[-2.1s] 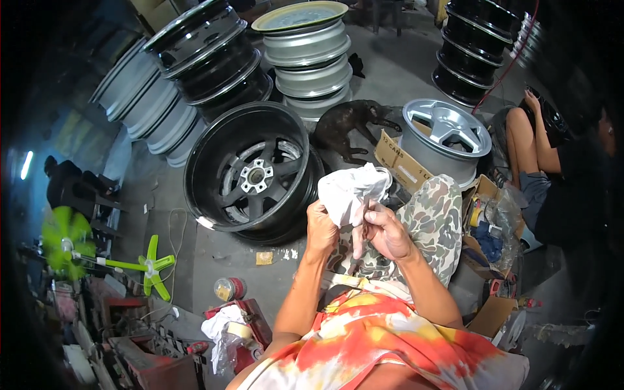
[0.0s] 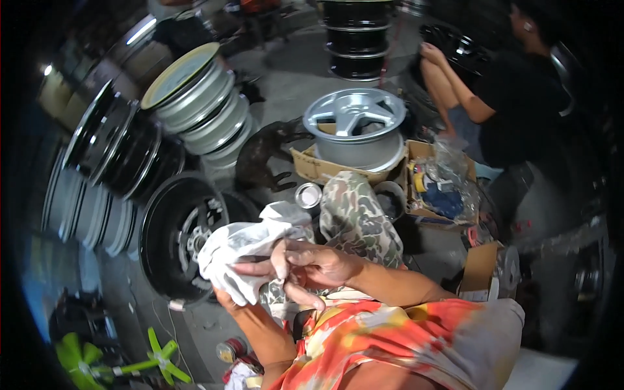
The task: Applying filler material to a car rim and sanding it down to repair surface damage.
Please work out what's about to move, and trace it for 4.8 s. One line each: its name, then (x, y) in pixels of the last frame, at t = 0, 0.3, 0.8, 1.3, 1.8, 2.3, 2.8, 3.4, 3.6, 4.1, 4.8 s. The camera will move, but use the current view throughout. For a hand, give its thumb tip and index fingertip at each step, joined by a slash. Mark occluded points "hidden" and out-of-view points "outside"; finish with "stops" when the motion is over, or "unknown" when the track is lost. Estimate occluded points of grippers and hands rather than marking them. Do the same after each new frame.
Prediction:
white cloth rag: (244, 252) (239, 251) (253, 230) (252, 228) (270, 222) (261, 229) (273, 229) (282, 220) (274, 220) (278, 223) (286, 262)
thin metal putty blade: (290, 268) (284, 255) (295, 223) (290, 249) (310, 206) (295, 239) (298, 225) (294, 222) (293, 220) (303, 231) (293, 219)
left hand: (239, 263)/(230, 247) (236, 265)/(241, 260) (214, 255)/(220, 235) (251, 235)/(244, 218) (254, 233)/(263, 206) (267, 232)/(264, 218) (272, 239)/(272, 223) (284, 226)/(284, 217) (277, 223)/(276, 213) (275, 223)/(276, 215) (285, 269)/(290, 265)
right hand: (291, 253)/(285, 274) (293, 258)/(276, 271) (303, 232)/(295, 255) (297, 252)/(284, 252) (319, 219)/(305, 236) (315, 241)/(303, 251) (302, 231)/(304, 225) (307, 230)/(306, 223) (302, 229)/(302, 223) (299, 241)/(302, 240) (303, 234)/(309, 236)

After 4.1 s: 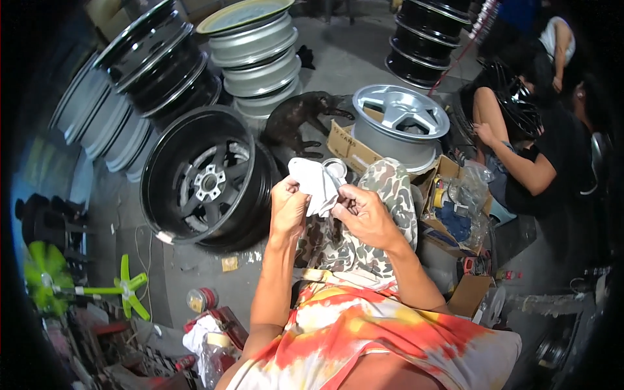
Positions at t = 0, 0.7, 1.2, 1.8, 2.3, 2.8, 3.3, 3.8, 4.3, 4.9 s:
white cloth rag: (315, 184) (305, 226) (336, 239) stops
thin metal putty blade: (341, 200) (335, 185) (322, 165) (318, 179) (278, 200) (295, 186) (315, 164) (311, 179) (300, 177) (350, 163)
yellow sandpaper square: (230, 263) (230, 263) (230, 263) (241, 279) (257, 210) (285, 175) (287, 175) (286, 177) (290, 178) (286, 182)
left hand: (313, 182)/(315, 175) (303, 233)/(308, 230) (225, 277)/(229, 277) (233, 282)/(233, 283) (239, 198)/(244, 203) (267, 152)/(272, 156) (271, 151)/(276, 154) (270, 152)/(275, 157) (276, 154)/(279, 157) (275, 165)/(277, 167)
right hand: (334, 209)/(336, 209) (339, 203)/(344, 207) (329, 180)/(328, 182) (321, 191)/(320, 189) (304, 207)/(288, 196) (325, 195)/(311, 180) (331, 175)/(329, 166) (329, 183)/(325, 175) (322, 180)/(322, 175) (360, 178)/(356, 176)

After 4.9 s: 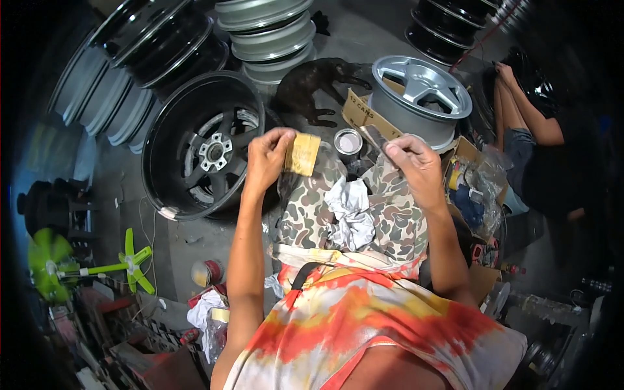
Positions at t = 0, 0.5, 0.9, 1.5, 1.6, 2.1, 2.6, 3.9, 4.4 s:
white cloth rag: (350, 213) (350, 213) (350, 192) (338, 208) (338, 212) (337, 225) (353, 240) (336, 255) (336, 255)
thin metal putty blade: (376, 139) (371, 178) (378, 184) (346, 214) (346, 219) hidden hidden (419, 225) hidden
yellow sandpaper square: (302, 154) (302, 167) (302, 167) (302, 167) (302, 167) (302, 167) (302, 167) hidden hidden
left hand: (290, 135)/(292, 137) (338, 210)/(327, 199) (332, 185)/(326, 199) (334, 219)/(334, 217) (334, 227)/(335, 227) (339, 247)/(343, 246) (359, 260)/(361, 259) (351, 172)/(349, 162) (339, 161)/(338, 160)
right hand: (386, 157)/(382, 154) (388, 192)/(385, 187) (385, 202)/(389, 194) (360, 231)/(360, 220) (358, 241)/(358, 230) (362, 255)/(363, 250) (381, 266)/(378, 258) (428, 233)/(428, 230) (442, 199)/(441, 196)

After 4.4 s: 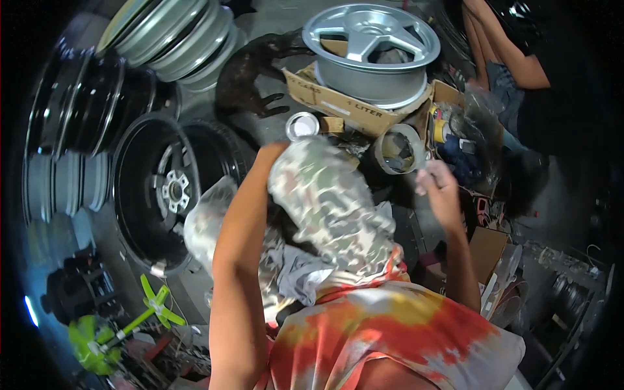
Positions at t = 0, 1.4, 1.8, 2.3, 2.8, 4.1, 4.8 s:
thin metal putty blade: hidden (295, 118) (285, 102) (323, 98) (322, 127) (301, 105) (285, 113)
yellow sandpaper square: hidden (273, 135) (254, 121) (238, 121) (250, 97) (282, 99) (273, 98)
left hand: (294, 155)/(295, 152) (253, 114)/(263, 117) (234, 110)/(244, 109) (230, 121)/(232, 116) (238, 95)/(244, 94) (274, 96)/(280, 96) (265, 97)/(272, 97)
right hand: (421, 174)/(420, 171) (298, 116)/(303, 111) (285, 105)/(286, 98) (341, 108)/(337, 101) (333, 124)/(332, 121) (313, 104)/(312, 103) (307, 122)/(297, 111)

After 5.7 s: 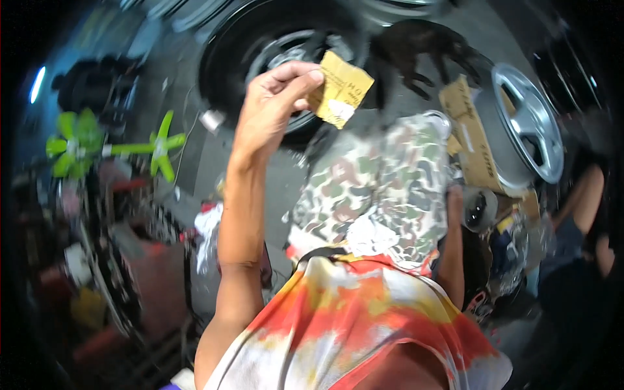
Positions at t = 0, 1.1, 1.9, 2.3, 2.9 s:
thin metal putty blade: hidden (495, 113) (279, 162) (278, 154) (278, 161)
yellow sandpaper square: (340, 90) (263, 199) stops
paper square smeared with orange hardener: hidden (311, 193) (247, 155) (251, 147) (255, 148)
left hand: (304, 85)/(312, 85) (303, 193)/(300, 190) (231, 159)/(229, 150) (235, 152)/(232, 143) (238, 149)/(236, 142)
right hand: (443, 184)/(440, 183) (484, 122)/(480, 107) (301, 176)/(292, 163) (298, 172)/(288, 157) (296, 173)/(286, 161)

